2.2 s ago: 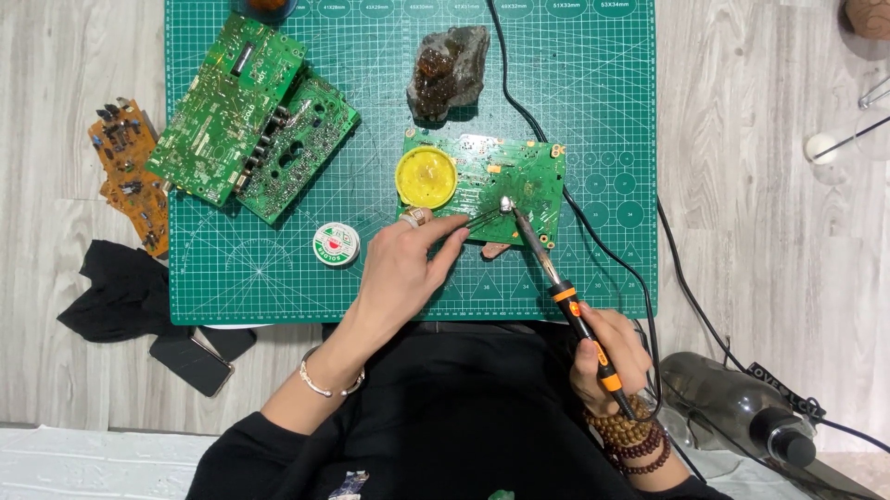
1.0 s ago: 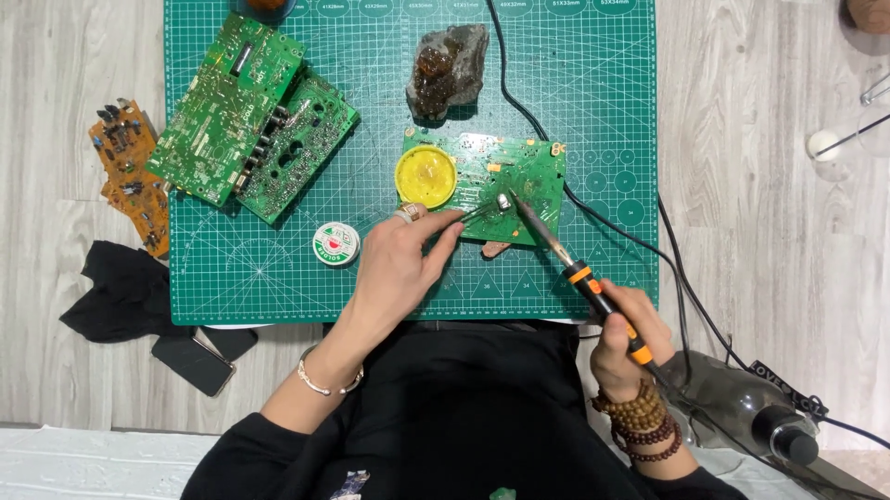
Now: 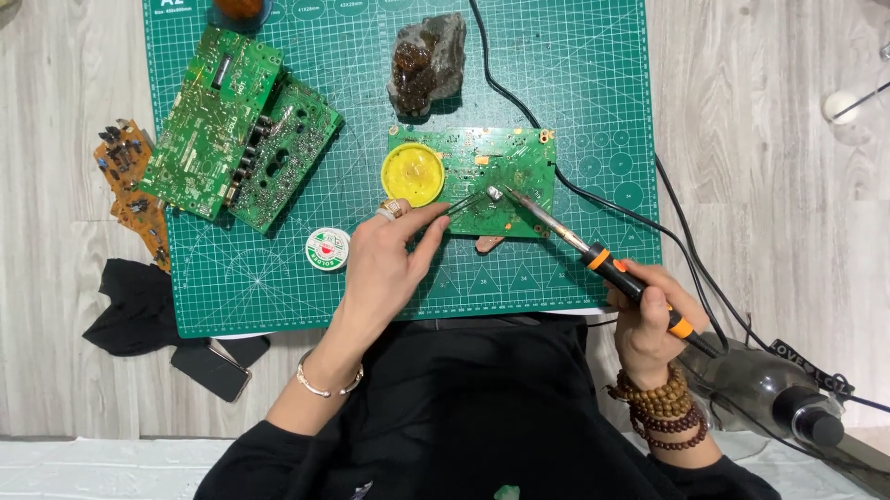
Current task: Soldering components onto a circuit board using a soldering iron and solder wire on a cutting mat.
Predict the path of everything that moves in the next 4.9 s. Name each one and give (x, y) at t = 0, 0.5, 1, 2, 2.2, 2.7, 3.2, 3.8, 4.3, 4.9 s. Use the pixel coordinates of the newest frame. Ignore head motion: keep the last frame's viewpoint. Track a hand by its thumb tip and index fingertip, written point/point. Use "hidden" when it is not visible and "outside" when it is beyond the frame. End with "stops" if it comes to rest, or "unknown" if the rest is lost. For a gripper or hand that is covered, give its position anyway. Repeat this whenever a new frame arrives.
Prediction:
orange and black soldering iron: (606, 267) (593, 278) (597, 275) (619, 268) (609, 272) (587, 277) (585, 277) (582, 275) stops
right hand: (648, 281)/(623, 264) (623, 299)/(608, 279) (627, 295)/(611, 275) (659, 287)/(636, 266) (646, 300)/(626, 273) (613, 310)/(603, 279) (607, 309)/(601, 280) (604, 308)/(599, 278) (599, 314)/(593, 281) (598, 314)/(593, 282)

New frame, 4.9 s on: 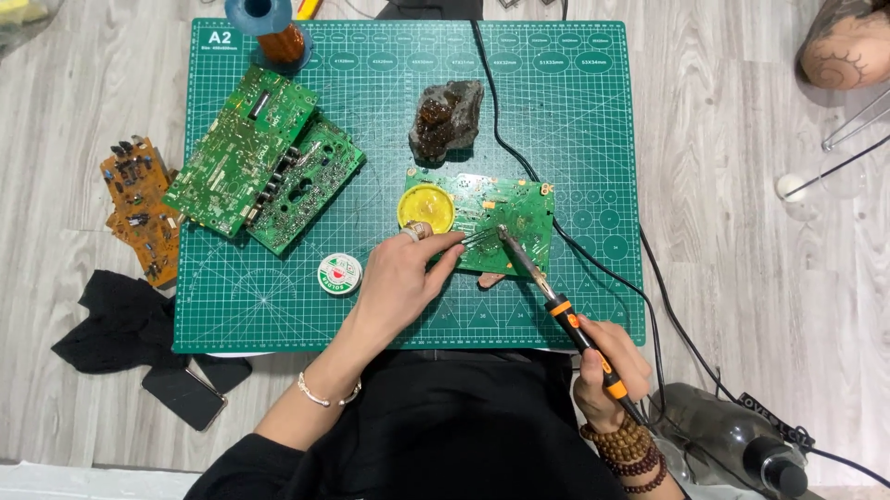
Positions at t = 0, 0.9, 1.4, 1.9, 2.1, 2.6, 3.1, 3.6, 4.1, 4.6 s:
orange and black soldering iron: (566, 317) (630, 233) (641, 214) (636, 217) (660, 191) (650, 173) (647, 255) stops
metal tweezers: (467, 240) (466, 261) (469, 264) (469, 260) (470, 258) (470, 257) (468, 260) (473, 255) stops
left hand: (459, 249)/(458, 235) (450, 284)/(462, 260) (454, 284)/(467, 259) (455, 285)/(461, 254) (454, 283)/(465, 258) (453, 283)/(465, 258) (454, 283)/(466, 261) (455, 279)/(469, 258) stops
right hand: (584, 346)/(579, 319) (663, 213)/(632, 214) (672, 192)/(645, 197) (671, 202)/(642, 204) (710, 180)/(673, 179) (699, 152)/(657, 159) (691, 243)/(653, 242) (688, 234)/(653, 233) stops

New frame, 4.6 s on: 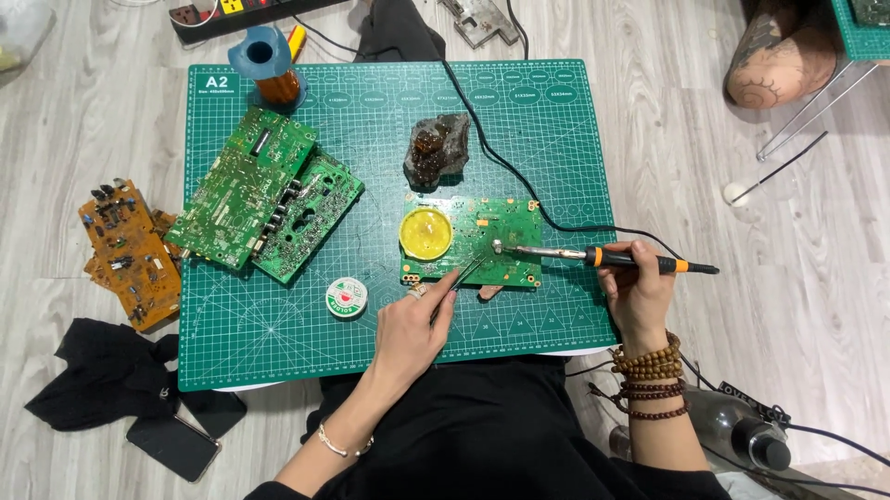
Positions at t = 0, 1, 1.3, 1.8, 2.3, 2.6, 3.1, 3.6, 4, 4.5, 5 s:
orange and black soldering iron: (606, 257) (615, 187) (614, 226) (614, 256) (623, 252) (584, 234) (538, 155) (508, 137) (490, 131) (614, 166) (633, 266)
right hand: (642, 240)/(612, 243) (655, 169)/(620, 179) (648, 206)/(617, 212) (645, 241)/(620, 243) (653, 237)/(630, 241) (613, 220)/(593, 222) (560, 141)/(544, 144) (523, 117)/(510, 125) (500, 109)/(488, 116) (654, 143)/(627, 153) (677, 258)/(644, 256)

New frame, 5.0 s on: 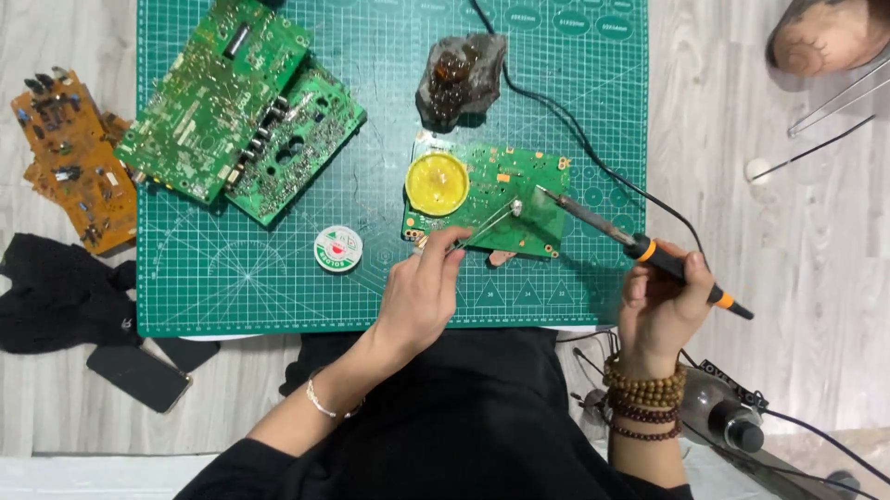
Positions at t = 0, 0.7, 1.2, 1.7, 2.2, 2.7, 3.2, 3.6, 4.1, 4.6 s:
orange and black soldering iron: (651, 254) (622, 270) (625, 271) (622, 272) (665, 211) (601, 108) (586, 126) (582, 126) (572, 129) (562, 120)
metal tweezers: (477, 232) (489, 236) (483, 233) (481, 232) (458, 218) (468, 224) (465, 228) (465, 226) (459, 229) (446, 234)
left hand: (457, 252)/(469, 228) (478, 254)/(491, 249) (473, 250)/(485, 242) (473, 251)/(488, 245) (445, 240)/(455, 222) (454, 252)/(458, 215) (449, 259)/(445, 213) (448, 261)/(441, 215) (447, 265)/(435, 216) (400, 288)/(391, 246)
right hand: (701, 255)/(664, 245) (671, 271)/(635, 256) (672, 273)/(638, 258) (670, 275)/(637, 261) (717, 210)/(681, 201) (649, 94)/(614, 106) (619, 127)/(606, 130) (633, 137)/(604, 138) (627, 150)/(601, 159) (605, 139)/(578, 173)

